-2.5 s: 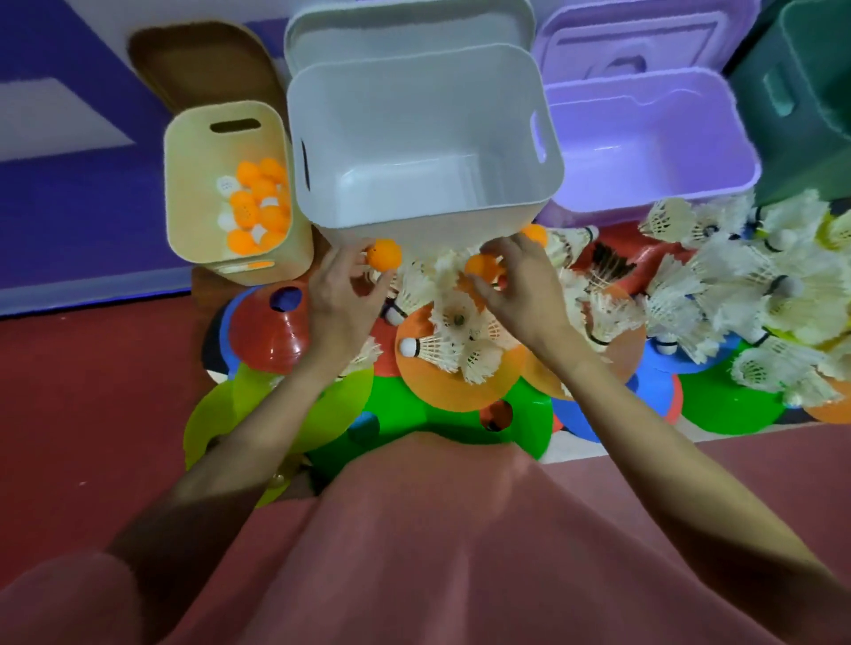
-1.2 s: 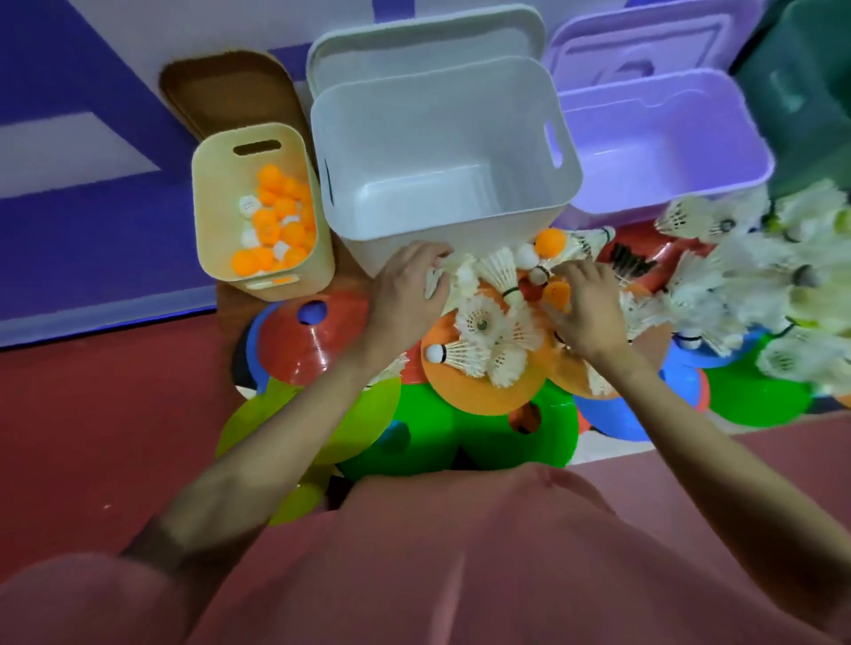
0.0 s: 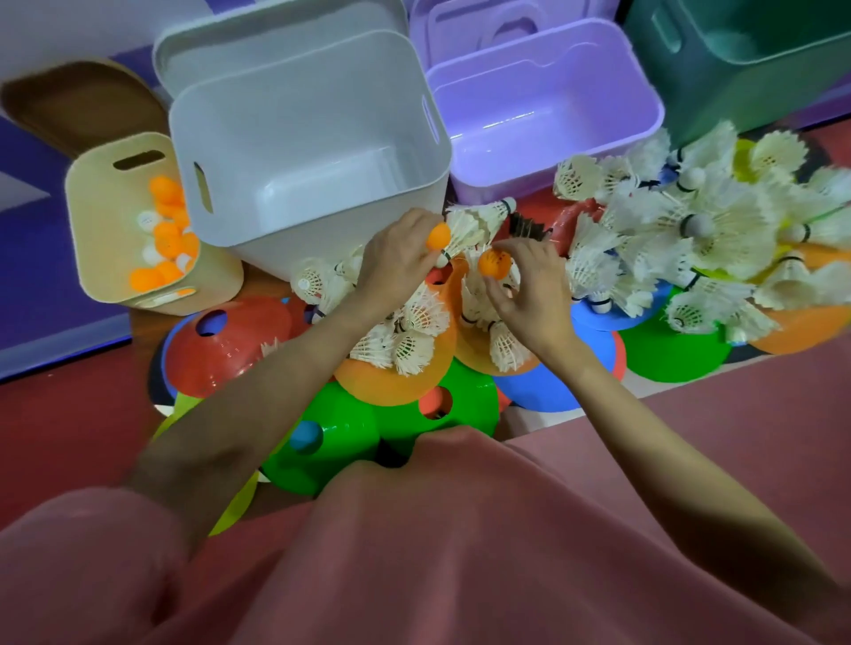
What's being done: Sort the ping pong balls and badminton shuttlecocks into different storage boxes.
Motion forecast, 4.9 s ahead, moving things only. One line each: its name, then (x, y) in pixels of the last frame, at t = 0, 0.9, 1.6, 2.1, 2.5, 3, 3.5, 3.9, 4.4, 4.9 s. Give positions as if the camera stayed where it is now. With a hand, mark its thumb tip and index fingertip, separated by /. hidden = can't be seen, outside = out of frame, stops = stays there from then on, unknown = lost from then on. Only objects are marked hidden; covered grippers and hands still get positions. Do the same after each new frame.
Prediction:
orange ping pong ball: (495, 263) (135, 219) hidden hidden hidden hidden hidden hidden hidden hidden
orange ping pong ball: (439, 237) (97, 255) hidden hidden hidden hidden hidden hidden hidden hidden
white ping pong ball: (426, 237) (426, 237) (426, 237) (433, 237) (439, 237) (451, 247) (450, 250) (354, 263) (175, 234) (175, 253)
white ping pong ball: hidden hidden hidden hidden hidden hidden hidden (277, 264) (145, 263) (159, 261)
left hand: (434, 247)/(438, 221) (112, 262)/(83, 240) (233, 274)/(234, 255) (330, 266)/(334, 246) (366, 261)/(371, 257) (356, 259)/(371, 265) (362, 262)/(367, 244) (255, 279)/(243, 254) (112, 267)/(94, 248) (164, 277)/(171, 262)
right hand: (488, 275)/(496, 248) (142, 237)/(134, 206) (379, 275)/(380, 258) (435, 244)/(435, 237) (437, 240)/(442, 228) (449, 256)/(460, 238) (443, 261)/(456, 242) (336, 280)/(334, 249) (141, 252)/(134, 223) (265, 277)/(259, 258)

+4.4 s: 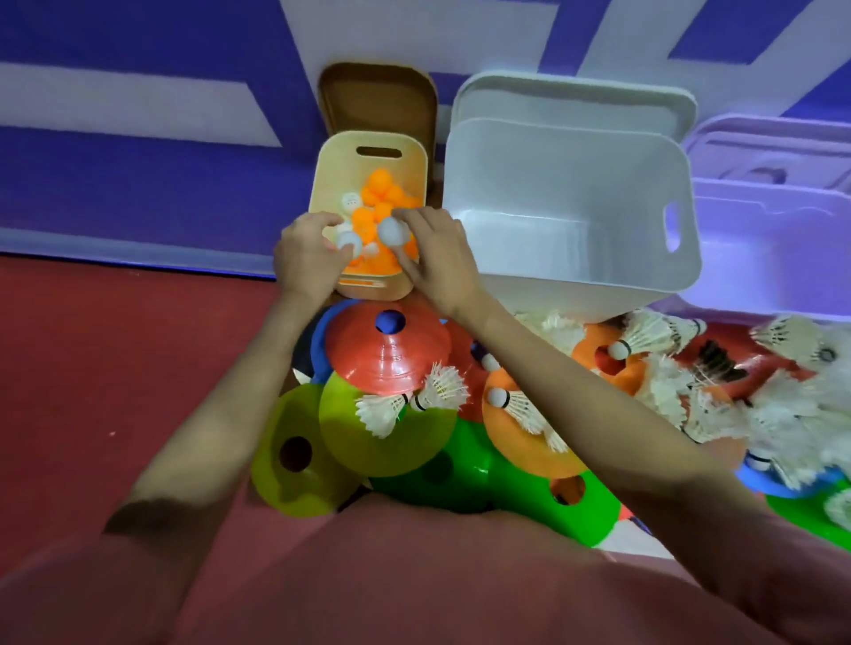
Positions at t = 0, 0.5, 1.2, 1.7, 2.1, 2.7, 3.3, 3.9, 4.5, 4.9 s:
white ping pong ball: (392, 231) (379, 245) stops
white feather shuttlecock: (441, 388) (441, 388) (441, 388) (449, 384) (463, 385) (361, 380) (325, 381) (386, 367) (442, 377) (461, 371)
white feather shuttlecock: (547, 375) (547, 375) (547, 375) (556, 372) (546, 359) (368, 363) (331, 365) hidden hidden hidden
white feather shuttlecock: (382, 411) (382, 411) (382, 411) (382, 411) (382, 411) (382, 411) (375, 419) (394, 347) hidden hidden
white feather shuttlecock: hidden hidden (561, 338) (561, 338) (561, 338) (561, 338) (561, 338) (474, 307) (470, 331) (489, 326)
white feather shuttlecock: (515, 346) (515, 346) (515, 346) (515, 346) (515, 346) (515, 346) (515, 346) hidden hidden (533, 339)
left hand: (350, 246)/(341, 223) (413, 281)/(418, 268) (461, 413)/(441, 349) (451, 407)/(433, 350) (477, 407)/(445, 351) (385, 402)/(336, 361) (348, 399)/(301, 363) (397, 394)/(358, 350) (461, 400)/(431, 346) (476, 399)/(450, 345)
right hand: (396, 248)/(399, 221) (497, 317)/(496, 296) (552, 425)/(557, 392) (568, 393)/(566, 394) (559, 391)/(554, 380) (429, 384)/(417, 366) (384, 417)/(377, 400) (494, 354)/(491, 352) (527, 375)/(529, 340) (536, 360)/(538, 323)

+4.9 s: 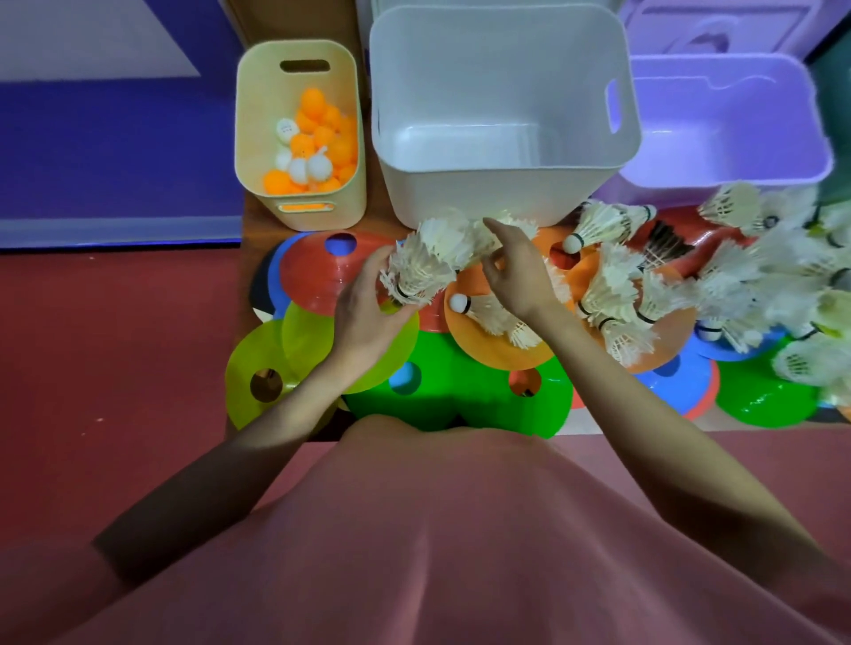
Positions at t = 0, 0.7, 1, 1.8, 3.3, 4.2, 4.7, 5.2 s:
white feather shuttlecock: (411, 274) (398, 233) (432, 154) (465, 109) (425, 128) stops
white feather shuttlecock: (444, 239) (432, 207) hidden hidden hidden hidden hidden hidden
white feather shuttlecock: (484, 239) (523, 173) (507, 121) (497, 105) (476, 122) stops
white feather shuttlecock: hidden (513, 241) (513, 241) (513, 241) (513, 241) (515, 249) (505, 215) (454, 233)
left hand: (428, 298)/(396, 249) (416, 256)/(385, 197) (447, 186)/(427, 105) (460, 129)/(445, 95) (472, 137)/(477, 123) (448, 260)/(436, 213) (464, 266)/(439, 224) (458, 269)/(432, 229)
right hand: (487, 257)/(486, 221) (558, 186)/(558, 175) (550, 126)/(537, 121) (516, 103)/(511, 100) (533, 154)/(520, 128) (534, 241)/(526, 241) (532, 229)/(532, 229) (489, 260)/(473, 236)

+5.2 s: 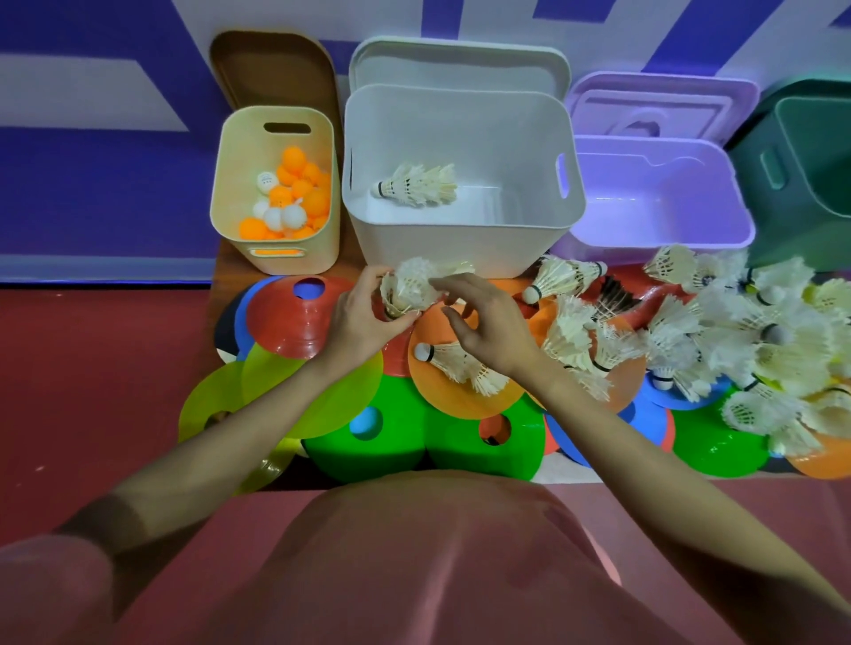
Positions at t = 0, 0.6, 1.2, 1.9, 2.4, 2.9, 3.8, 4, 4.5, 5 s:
white feather shuttlecock: (400, 294) (384, 301) (380, 305) (368, 304) (365, 319) (366, 278) (478, 137) (492, 130) (484, 157) (469, 179)
white feather shuttlecock: (418, 281) (398, 288) hidden hidden hidden hidden hidden hidden hidden hidden
white feather shuttlecock: hidden (442, 282) (423, 277) (399, 278) (398, 293) (404, 252) hidden hidden hidden hidden
white feather shuttlecock: (448, 358) (448, 358) (448, 358) (448, 358) (440, 355) (489, 263) (526, 142) (528, 132) (508, 165) (494, 183)
left hand: (419, 314)/(395, 276) (405, 319)/(378, 286) (402, 321)/(377, 288) (389, 318)/(364, 288) (387, 331)/(363, 300) (386, 294)/(360, 256) (488, 171)/(479, 128) (493, 167)/(491, 126) (481, 184)/(479, 156) (464, 188)/(459, 161)
right hand: (447, 307)/(432, 284) (460, 285)/(458, 299) (440, 296)/(436, 295) (454, 303)/(451, 290) (453, 359)/(444, 338) (474, 274)/(491, 251) (540, 118)/(560, 99) (536, 130)/(555, 98) (528, 163)/(526, 147) (513, 186)/(508, 171)

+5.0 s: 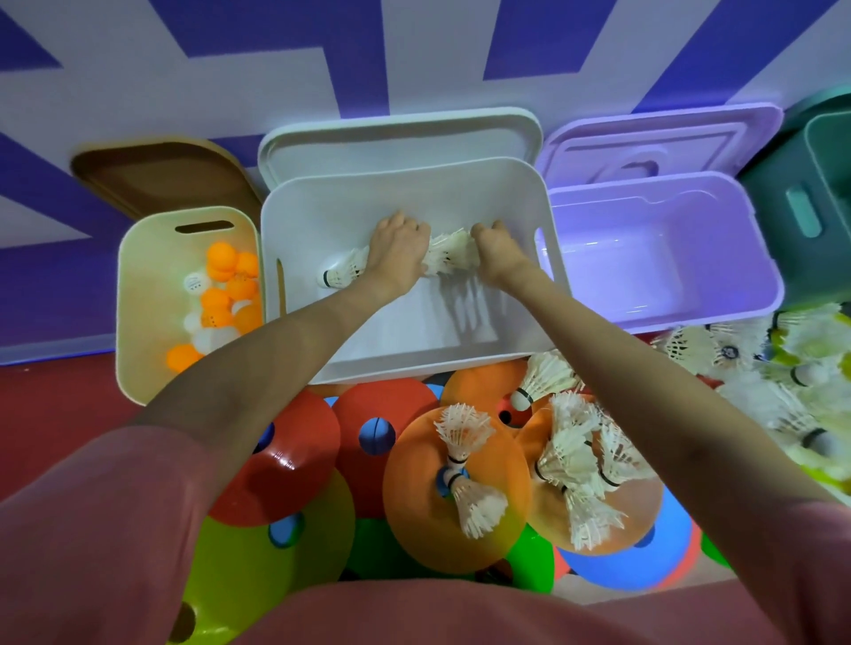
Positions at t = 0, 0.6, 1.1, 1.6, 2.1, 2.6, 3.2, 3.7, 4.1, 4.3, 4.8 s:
white feather shuttlecock: (433, 255) (415, 285) hidden hidden hidden hidden hidden hidden hidden hidden hidden
white feather shuttlecock: (463, 434) (463, 434) (463, 434) (461, 432) (491, 453) (477, 457) (461, 455) (441, 455) (465, 457) (458, 452) (452, 453)
white feather shuttlecock: (476, 505) (476, 505) (476, 505) (498, 495) (558, 462) (500, 439) (483, 429) (459, 429) hidden hidden hidden
white feather shuttlecock: (544, 379) (544, 379) (544, 379) (544, 379) (544, 379) (544, 379) (538, 380) (538, 410) (506, 461) (487, 415) (480, 416)
white feather shuttlecock: hidden hidden hidden hidden hidden hidden (583, 508) (583, 508) (583, 508) (583, 508) (563, 483)
left hand: (430, 264)/(420, 231) (421, 287)/(417, 266) (440, 449)/(427, 412) (471, 456)/(435, 417) (501, 485)/(479, 424) (487, 486)/(471, 436) (479, 480)/(449, 435) (456, 475)/(425, 439) (479, 478)/(457, 438) (476, 479)/(447, 440) (467, 482)/(440, 442)
right hand: (487, 259)/(480, 238) (470, 303)/(464, 269) (511, 488)/(501, 456) (522, 493)/(530, 497) (586, 475)/(593, 498) (545, 438)/(543, 451) (562, 384)/(567, 364) (555, 419)/(563, 421) (530, 477)/(528, 476) (593, 454)/(579, 439) (537, 479)/(561, 485)

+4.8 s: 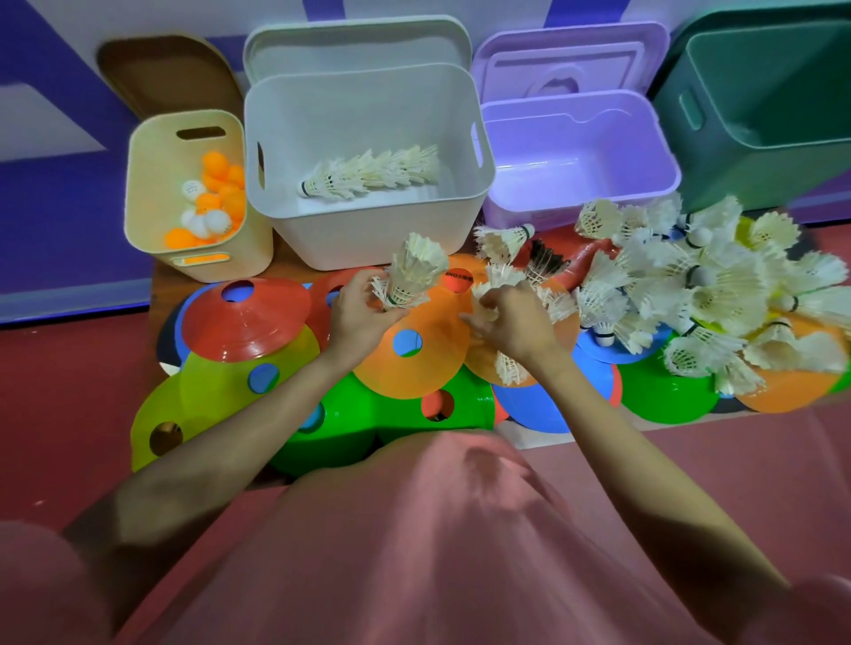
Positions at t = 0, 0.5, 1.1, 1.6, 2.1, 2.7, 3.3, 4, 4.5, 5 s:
white feather shuttlecock: (396, 286) (372, 283) (335, 148) (345, 189) (343, 194) stops
white feather shuttlecock: (420, 259) (401, 254) hidden hidden hidden hidden hidden hidden hidden hidden
white feather shuttlecock: (487, 309) (451, 224) (395, 103) (381, 180) (369, 188) hidden hidden hidden hidden hidden
white feather shuttlecock: (504, 278) (504, 278) (504, 278) (504, 278) (504, 278) (504, 278) (504, 283) (496, 267) (481, 303) (463, 301)
white feather shuttlecock: (511, 367) (511, 367) (511, 367) (511, 367) (511, 367) (511, 367) (514, 361) (540, 324) (498, 297) (470, 289)
left hand: (409, 312)/(387, 281) (387, 304)/(364, 268) (356, 178)/(328, 128) (327, 206)/(327, 190) (311, 191)/(326, 181) (395, 185)/(403, 167) (506, 305)/(475, 269) (503, 286)/(476, 244) (487, 327)/(474, 262) (471, 324)/(444, 274)
right hand: (468, 311)/(490, 321) (476, 227)/(473, 235) (424, 110)/(418, 119) (405, 176)/(400, 177) (389, 198)/(389, 199) (478, 210)/(470, 198) (531, 361)/(535, 342) (568, 316)/(573, 324) (517, 290)/(514, 293) (539, 288)/(534, 279)

